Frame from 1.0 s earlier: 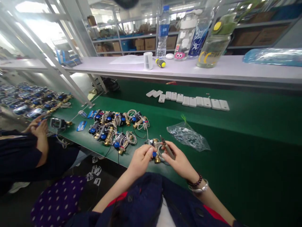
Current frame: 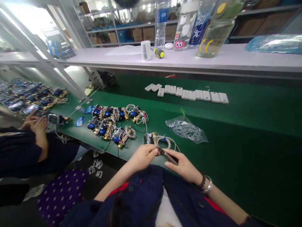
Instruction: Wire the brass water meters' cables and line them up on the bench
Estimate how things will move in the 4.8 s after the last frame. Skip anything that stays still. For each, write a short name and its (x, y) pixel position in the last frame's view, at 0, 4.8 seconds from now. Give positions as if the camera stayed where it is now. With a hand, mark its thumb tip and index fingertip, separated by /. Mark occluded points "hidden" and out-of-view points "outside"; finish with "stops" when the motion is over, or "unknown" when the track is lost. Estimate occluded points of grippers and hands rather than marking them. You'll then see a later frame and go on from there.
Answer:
left hand: (158, 149)/(160, 156) (161, 160)/(166, 161)
right hand: (164, 164)/(158, 151) (195, 177)/(195, 183)

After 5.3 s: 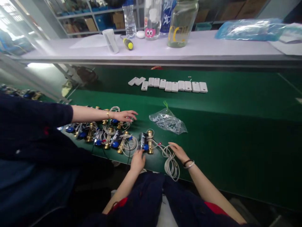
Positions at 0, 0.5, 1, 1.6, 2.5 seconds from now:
small wire cutters: hidden (172, 150) (194, 155) (182, 153) (166, 157)
left hand: (143, 156)/(145, 151) (151, 140)/(153, 140) (155, 136)/(158, 137) (158, 149)/(160, 150) (154, 149)/(156, 152)
right hand: (171, 149)/(168, 146) (171, 159)/(168, 152) (184, 157)/(191, 152) (169, 157)/(171, 152) (161, 163)/(156, 150)

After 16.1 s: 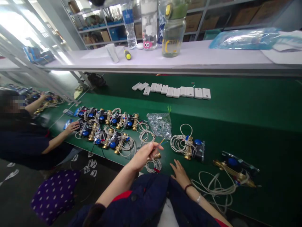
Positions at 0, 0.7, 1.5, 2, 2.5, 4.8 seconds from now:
small wire cutters: hidden (173, 163) (158, 171) (167, 178) (179, 170) (161, 158)
brass water meter with black module and cable: (154, 157) (154, 157) (154, 157) (154, 157) (150, 155) (133, 151)
left hand: (154, 142)/(162, 150) (145, 154)/(148, 155) (148, 159)/(150, 166) (157, 168)/(158, 174) (146, 153)/(149, 145) (150, 156)/(153, 154)
right hand: (174, 174)/(170, 164) (173, 169)/(171, 161) (157, 177)/(150, 161) (166, 180)/(163, 174) (174, 173)/(173, 168) (154, 159)/(156, 150)

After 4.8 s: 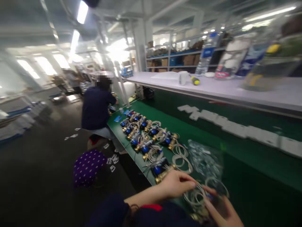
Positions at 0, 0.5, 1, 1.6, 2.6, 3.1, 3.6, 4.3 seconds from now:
small wire cutters: (215, 201) (214, 208) (208, 208) (202, 209) hidden hidden hidden hidden
brass water meter with blue cap and cable: (216, 210) (216, 210) (216, 210) (216, 210) (216, 210) (216, 210) (216, 210) (221, 222)
small white plastic box: (183, 78) (183, 78) (183, 78) (183, 78) (181, 76) (142, 105) (138, 116) (138, 116)
clear plastic bag of small parts: (206, 160) (206, 160) (206, 160) (206, 160) (206, 160) (206, 160) (206, 160) outside
left hand: (196, 187)/(197, 187) (194, 182)/(196, 187) (196, 187)/(196, 198) (191, 188)/(187, 198) (180, 80)/(180, 70) (143, 109)/(143, 110) (150, 126)/(149, 123) outside/(215, 208)
right hand: (200, 194)/(201, 186) (204, 205)/(202, 195) (199, 210)/(193, 192) (195, 207)/(191, 199) unknown

